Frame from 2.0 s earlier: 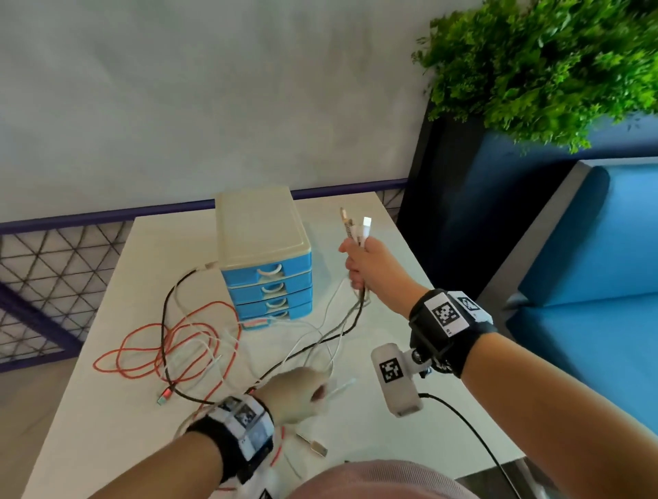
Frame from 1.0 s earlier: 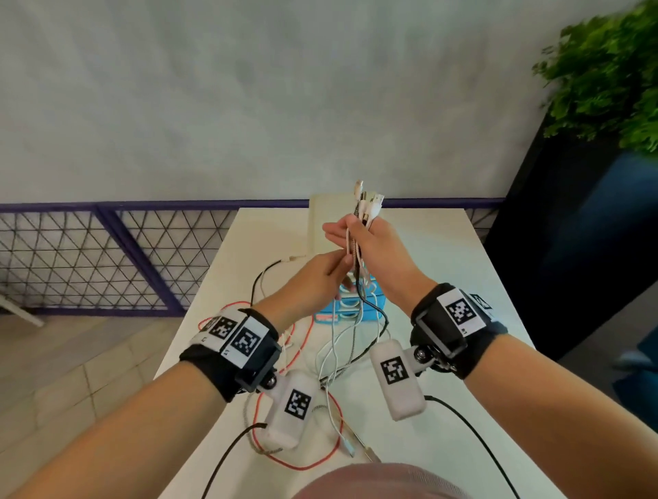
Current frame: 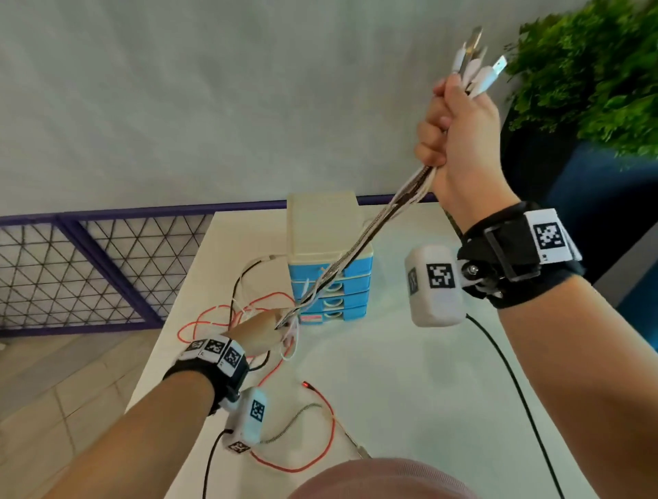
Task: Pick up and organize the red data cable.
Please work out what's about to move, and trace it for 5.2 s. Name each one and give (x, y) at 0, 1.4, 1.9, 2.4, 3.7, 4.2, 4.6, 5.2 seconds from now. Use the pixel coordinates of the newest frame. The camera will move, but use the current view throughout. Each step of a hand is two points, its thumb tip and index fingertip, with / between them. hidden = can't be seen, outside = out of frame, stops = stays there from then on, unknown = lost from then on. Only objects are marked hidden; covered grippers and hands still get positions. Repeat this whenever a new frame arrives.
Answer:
bundle of red, white, black and silver data cables: (370, 235) (378, 291) (365, 300) (361, 290) (376, 266) (368, 307) (374, 292) (362, 281)
left hand: (288, 328)/(291, 338) (294, 373)/(301, 373) (337, 300)/(338, 291) (338, 246)/(326, 197) (357, 284)/(353, 319) (356, 287)/(356, 293) (358, 279)/(348, 269) (365, 276)/(337, 266)
right hand: (447, 85)/(436, 97) (351, 218)/(347, 234) (343, 256)/(336, 271) (339, 241)/(333, 254) (418, 178)/(407, 193) (352, 249)/(357, 266) (356, 238)/(334, 248) (339, 254)/(341, 279)

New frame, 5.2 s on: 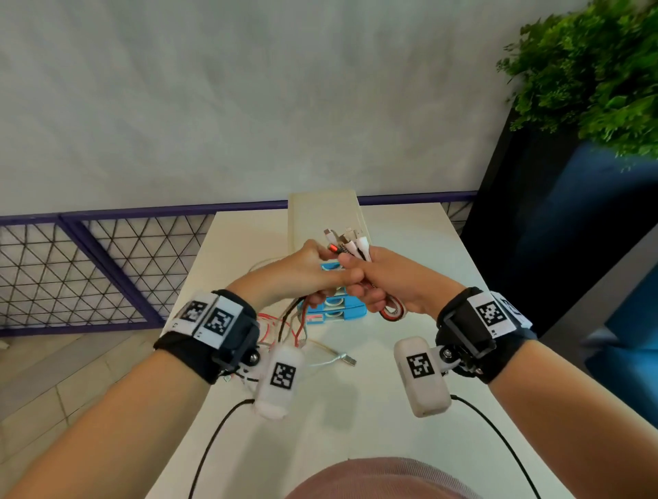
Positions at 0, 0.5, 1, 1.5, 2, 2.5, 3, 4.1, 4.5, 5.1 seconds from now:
bundle of red, white, black and silver data cables: (362, 280) (369, 287) (356, 264) (353, 258) (352, 254) (365, 260) (379, 279) (386, 272) (402, 269) (375, 287)
left hand: (365, 274)/(338, 265) (341, 272)/(327, 295) (330, 283)/(324, 307) (307, 255)/(345, 307) (333, 273)/(336, 292) (349, 282)/(350, 295) (354, 291)/(358, 280) (368, 303)/(355, 332) (347, 292)/(341, 315) (355, 267)/(349, 273)
right hand: (340, 253)/(342, 278) (343, 271)/(345, 292) (366, 246)/(366, 264) (363, 245)/(362, 262) (356, 238)/(357, 259) (368, 239)/(366, 257) (357, 231)/(361, 258) (396, 189)/(391, 216) (389, 209)/(395, 221) (346, 256)/(332, 280)

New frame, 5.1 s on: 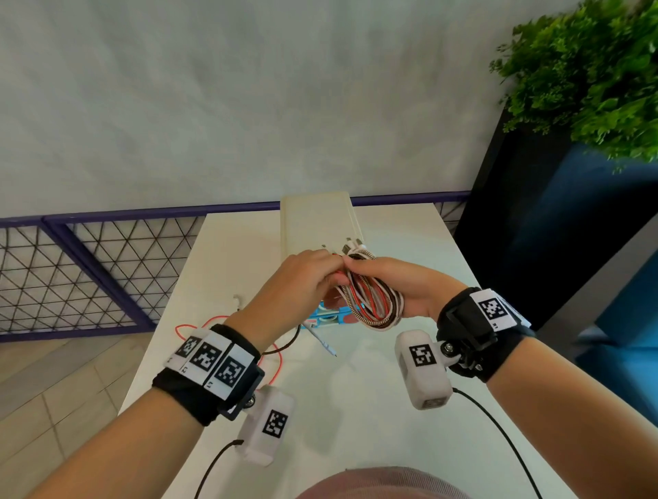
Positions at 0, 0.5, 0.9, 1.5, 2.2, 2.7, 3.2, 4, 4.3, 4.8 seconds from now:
bundle of red, white, black and silver data cables: (370, 294) (366, 306) (377, 294) (405, 276) (390, 272) (382, 282) (365, 272) (368, 269) (376, 271) (384, 274)
left hand: (349, 274)/(344, 280) (348, 282)/(323, 261) (330, 261)/(330, 294) (300, 336)/(296, 341) (292, 319)/(286, 291) (322, 263)/(332, 311) (346, 273)/(344, 297) (360, 306)/(357, 306) (382, 309)/(372, 341) (372, 317)/(352, 341)
right hand: (340, 263)/(326, 287) (342, 315)/(324, 304) (362, 306)/(347, 294) (394, 286)/(381, 274) (373, 274)/(363, 273) (345, 275)/(345, 283) (350, 247)/(346, 265) (342, 252)/(343, 269) (367, 224)/(364, 240) (376, 203)/(381, 226)

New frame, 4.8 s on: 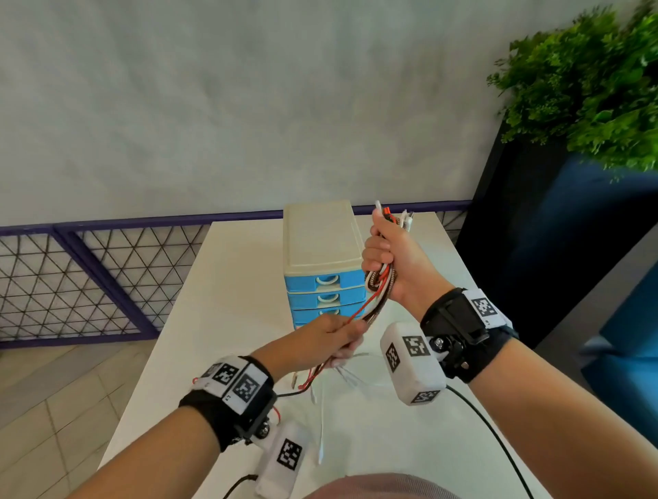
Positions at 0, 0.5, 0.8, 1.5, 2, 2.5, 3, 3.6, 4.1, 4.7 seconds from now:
bundle of red, white, black and silver data cables: (382, 280) (396, 277) (389, 288) (376, 311) (394, 280) (394, 274) (386, 287) (391, 283) (390, 285) (407, 280)
left hand: (371, 321)/(351, 345) (341, 311)/(332, 338) (343, 299)/(336, 308) (347, 295)/(328, 271) (304, 331)/(301, 335) (288, 296)/(292, 313) (281, 265)/(303, 289) (275, 308)/(271, 315) (293, 285)/(307, 275) (309, 315)/(310, 314)
right hand: (375, 211)/(380, 233) (391, 225)/(398, 241) (363, 254)/(363, 265) (335, 297)/(335, 305) (367, 263)/(369, 265) (369, 252)/(372, 258) (354, 271)/(362, 276) (357, 275)/(362, 277) (355, 273)/(361, 277) (377, 266)/(377, 269)

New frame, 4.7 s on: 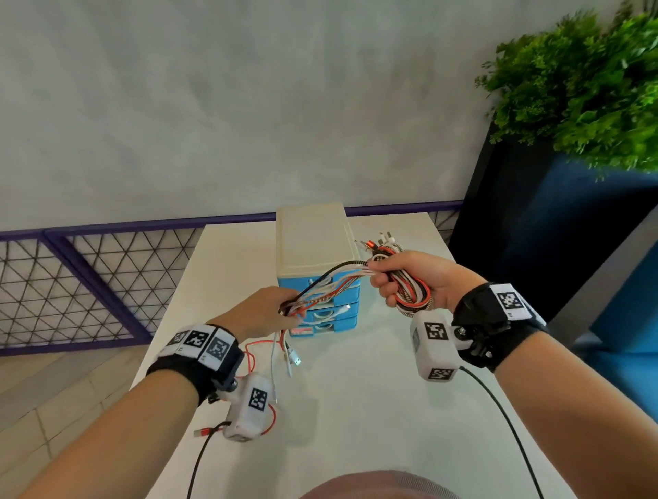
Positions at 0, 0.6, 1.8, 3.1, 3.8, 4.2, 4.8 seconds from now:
bundle of red, white, black and silver data cables: (399, 280) (391, 286) (361, 281) (384, 277) (354, 308) (367, 314) (357, 293)
left hand: (302, 317)/(303, 315) (303, 329)/(300, 323) (340, 272)/(337, 290) (324, 301)/(321, 318) (340, 292)/(328, 265) (307, 251)/(315, 278) (340, 286)/(348, 290)
right hand: (369, 266)/(369, 269) (357, 277)/(359, 279) (352, 233)/(345, 263) (365, 258)/(366, 263) (324, 297)/(323, 298) (337, 309)/(340, 311) (341, 261)/(341, 271)

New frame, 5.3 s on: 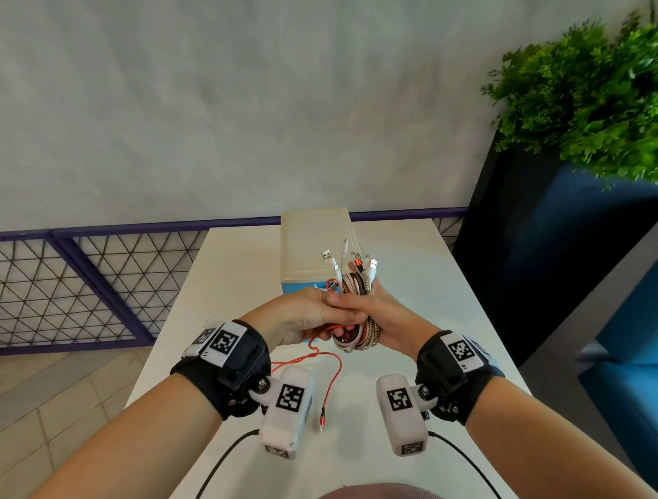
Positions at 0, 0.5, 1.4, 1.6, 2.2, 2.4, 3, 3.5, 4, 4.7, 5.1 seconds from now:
bundle of red, white, black and silver data cables: (354, 309) (374, 298) (368, 299) (383, 286) (371, 300) (362, 308) (370, 299) (369, 300) (394, 280) (374, 301) (376, 297)
left hand: (373, 321)/(360, 322) (319, 272)/(331, 282) (364, 302)/(361, 307) (361, 297)/(360, 323) (340, 288)/(337, 289) (340, 280)/(332, 281) (351, 285)/(358, 289) (365, 301)/(361, 315) (329, 332)/(333, 338) (333, 282)/(326, 302) (348, 290)/(355, 296)
right hand: (326, 296)/(325, 290) (354, 278)/(358, 275) (347, 284)/(346, 284) (373, 271)/(374, 269) (353, 287)/(347, 288) (343, 295)/(334, 295) (352, 279)/(350, 275) (349, 293)/(348, 286) (378, 266)/(378, 264) (351, 293)/(350, 287) (353, 266)/(353, 273)

